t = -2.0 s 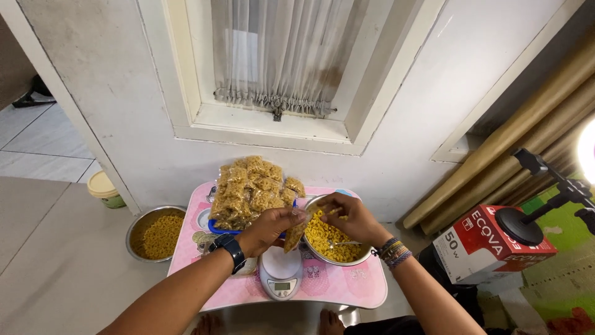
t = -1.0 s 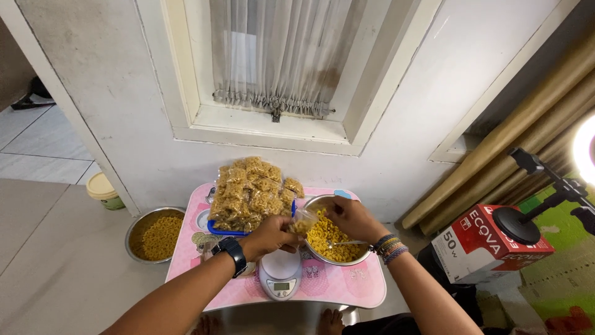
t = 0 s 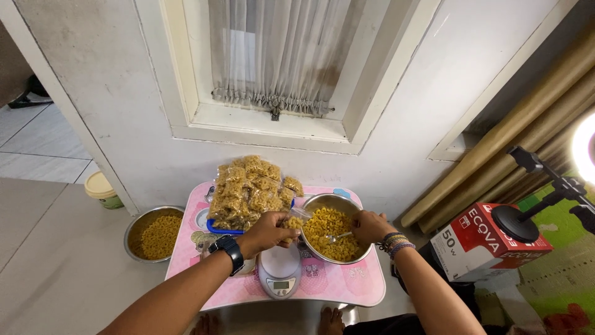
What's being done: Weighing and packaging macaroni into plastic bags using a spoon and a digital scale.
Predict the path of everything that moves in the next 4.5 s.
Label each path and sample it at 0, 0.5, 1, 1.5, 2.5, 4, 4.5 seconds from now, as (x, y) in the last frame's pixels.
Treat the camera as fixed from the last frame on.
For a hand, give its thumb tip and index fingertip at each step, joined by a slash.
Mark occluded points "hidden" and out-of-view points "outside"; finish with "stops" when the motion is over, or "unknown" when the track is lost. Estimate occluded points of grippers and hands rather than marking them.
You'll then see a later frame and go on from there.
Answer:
metal spoon: (342, 235) (343, 225) (333, 210) (324, 214) (321, 213) (336, 236) (343, 236)
left hand: (297, 233)/(296, 223) (296, 235)/(296, 225) (299, 238)/(296, 233) (302, 239)/(298, 235) (300, 238)/(293, 237) (295, 234)/(292, 222) (301, 243)/(299, 228)
right hand: (355, 229)/(355, 233) (354, 222)/(361, 224) (351, 206)/(356, 211) (341, 206)/(348, 212) (339, 209)/(348, 212) (348, 227)/(346, 225) (300, 225)/(300, 215)

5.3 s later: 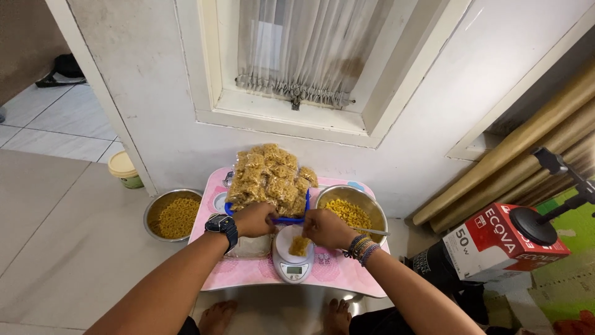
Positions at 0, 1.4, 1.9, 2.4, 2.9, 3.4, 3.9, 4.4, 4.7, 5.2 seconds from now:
metal spoon: (369, 231) (369, 231) (358, 228) (346, 226) stops
left hand: (275, 228)/(276, 221) (265, 236)/(257, 230) (267, 245)/(258, 232) (264, 244)/(254, 235) (265, 243)/(254, 232) (259, 230)/(257, 229) (263, 224)/(260, 225) (283, 223)/(276, 220) (287, 225)/(278, 227) (286, 225)/(283, 226)
right hand: (307, 233)/(308, 231) (306, 229)/(299, 223) (332, 210)/(326, 202) (354, 230)/(351, 221) (356, 233)/(357, 225) (354, 232)/(354, 227) stops

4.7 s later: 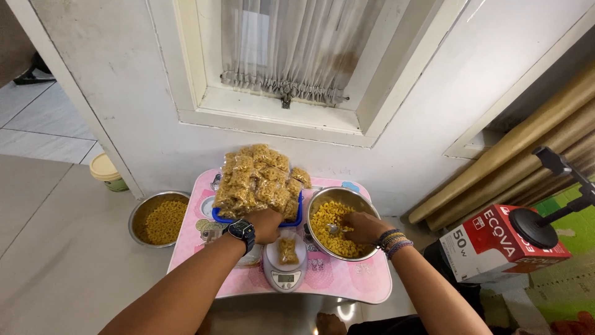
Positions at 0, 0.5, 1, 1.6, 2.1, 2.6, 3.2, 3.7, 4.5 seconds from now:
small clear plastic bag of macaroni: (287, 249) (288, 250) (290, 245) (299, 224) (300, 218) (300, 216) (298, 218) (300, 222) (303, 230)
left hand: (278, 230)/(269, 232) (278, 230)/(275, 230) (284, 231)/(286, 228) (292, 216)/(297, 210) (305, 218)/(308, 207) (306, 212)/(306, 210) (305, 214)/(305, 209) (308, 218)/(308, 213) (308, 226)/(309, 223)
right hand: (346, 236)/(344, 228) (346, 237)/(345, 229) (328, 223)/(329, 220) (312, 218)/(316, 223) (311, 211)/(317, 213) (318, 205)/(317, 207) (315, 210)/(316, 209) (312, 211)/(312, 210) (308, 214)/(305, 214)

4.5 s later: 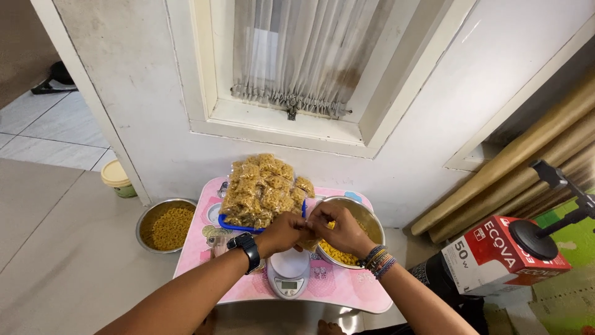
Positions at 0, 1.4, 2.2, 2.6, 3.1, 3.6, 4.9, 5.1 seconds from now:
small clear plastic bag of macaroni: (309, 237) (310, 225) (296, 213) (288, 202) (288, 196) (264, 194) hidden hidden
left hand: (313, 234)/(314, 232) (313, 234)/(313, 217) (304, 205)/(292, 208) (288, 200)/(281, 200) (250, 247)/(242, 236) (253, 247)/(244, 237) (241, 243)/(234, 237) (240, 245)/(237, 245)
right hand: (314, 222)/(311, 222) (320, 220)/(316, 220) (303, 213)/(304, 210) (298, 204)/(296, 199) (294, 195)/(293, 196) (272, 192)/(272, 200) (309, 208)/(313, 206) (321, 214)/(325, 215)

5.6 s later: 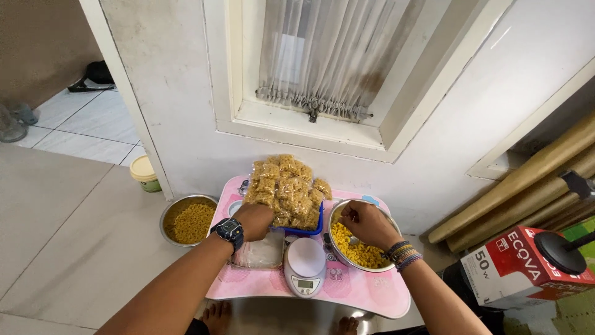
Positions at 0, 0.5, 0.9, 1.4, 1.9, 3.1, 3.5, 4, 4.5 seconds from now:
metal spoon: (363, 243) (363, 243) (363, 243) (363, 243) (363, 243) hidden hidden (368, 245) (387, 231)
small clear plastic bag: (271, 236) (320, 228) (331, 219) (334, 219) (329, 219) (324, 225) (325, 224) (325, 227) (326, 231)
left hand: (270, 228)/(261, 225) (312, 233)/(305, 240) (326, 237)/(327, 208) (341, 241)/(341, 203) (337, 237)/(337, 206) (334, 245)/(331, 217) (334, 242)/(332, 219) (331, 243)/(328, 220) (333, 247)/(330, 223)
right hand: (345, 219)/(347, 219) (322, 239)/(312, 209) (335, 224)/(330, 202) (343, 221)/(338, 203) (340, 211)/(340, 201) (336, 232)/(327, 228) (341, 229)/(330, 226) (377, 250)/(379, 248) (398, 235)/(398, 230)

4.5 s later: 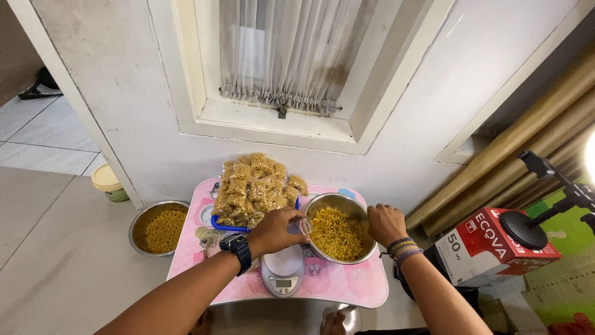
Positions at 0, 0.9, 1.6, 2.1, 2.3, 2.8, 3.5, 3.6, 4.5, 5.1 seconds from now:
metal spoon: (361, 221) (340, 234) (344, 223) (330, 220) (321, 220) (355, 210) (338, 243) (337, 243) (331, 219) (346, 209)
right hand: (374, 222)/(374, 218) (355, 231)/(361, 234) (360, 221)/(368, 226) (349, 218)/(358, 221) (338, 219)/(345, 221) (372, 211)/(371, 212) (348, 236)/(356, 238) (347, 235)/(360, 238) (349, 216)/(357, 220) (365, 208)/(367, 210)

